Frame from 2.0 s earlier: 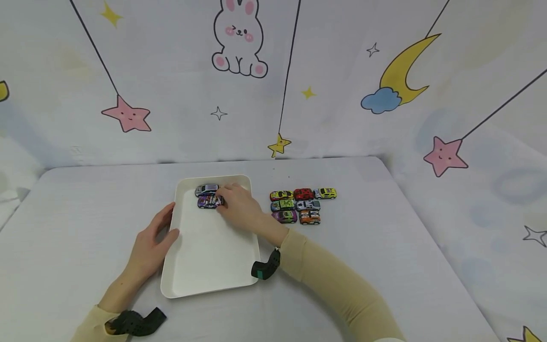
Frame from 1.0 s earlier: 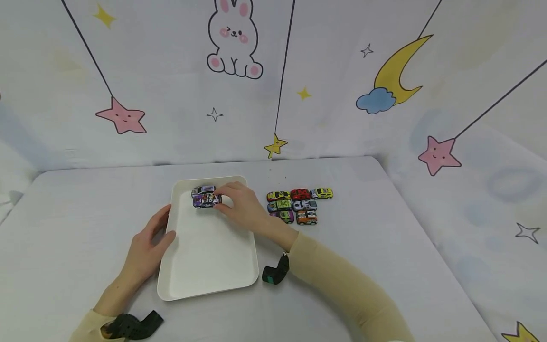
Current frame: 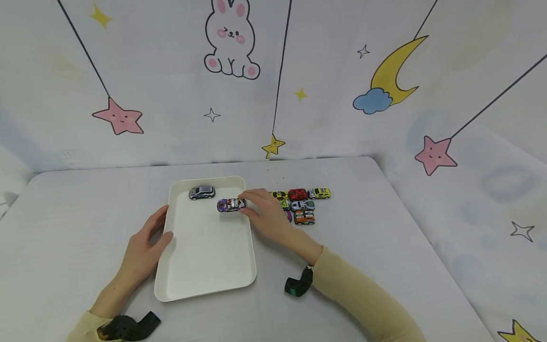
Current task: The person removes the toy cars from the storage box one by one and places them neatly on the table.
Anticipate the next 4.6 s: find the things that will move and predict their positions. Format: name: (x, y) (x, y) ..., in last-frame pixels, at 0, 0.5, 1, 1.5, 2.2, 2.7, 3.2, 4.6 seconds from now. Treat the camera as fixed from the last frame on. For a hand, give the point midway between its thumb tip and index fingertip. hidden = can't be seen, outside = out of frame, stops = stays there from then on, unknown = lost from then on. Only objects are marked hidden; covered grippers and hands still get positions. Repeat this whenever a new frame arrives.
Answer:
purple and white toy car: (232, 204) (242, 203) (265, 199) (287, 201) (320, 202) (327, 202) stops
right hand: (239, 205) (252, 203) (275, 200) (297, 200) (333, 202) stops

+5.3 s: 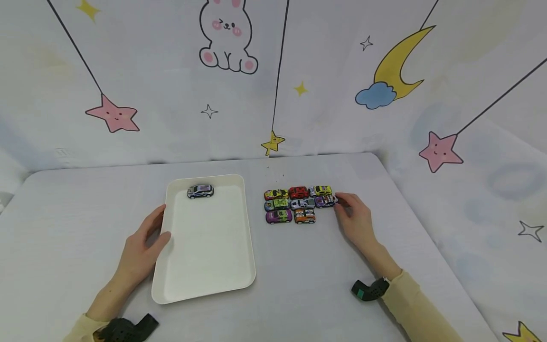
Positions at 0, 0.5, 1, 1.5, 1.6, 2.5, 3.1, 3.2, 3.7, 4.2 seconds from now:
silver and black toy car: (200, 191) (200, 191) (200, 191) (200, 191) (200, 191) (199, 193) (202, 197) (202, 197) (199, 192) (212, 197)
right hand: (338, 200) (326, 192) (266, 188) (217, 189) (213, 189) (202, 194) (207, 198) (207, 199) (204, 193) (218, 197)

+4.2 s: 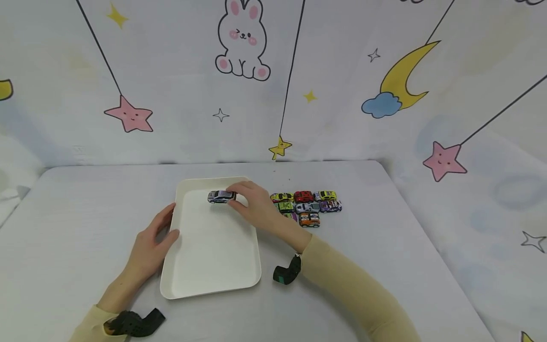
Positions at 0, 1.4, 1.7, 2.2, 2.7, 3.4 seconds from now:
silver and black toy car: (221, 197) (270, 204) (285, 206) (310, 208) (325, 211) (332, 218)
right hand: (227, 198) (278, 207) (294, 208) (319, 210) (334, 212) (342, 219)

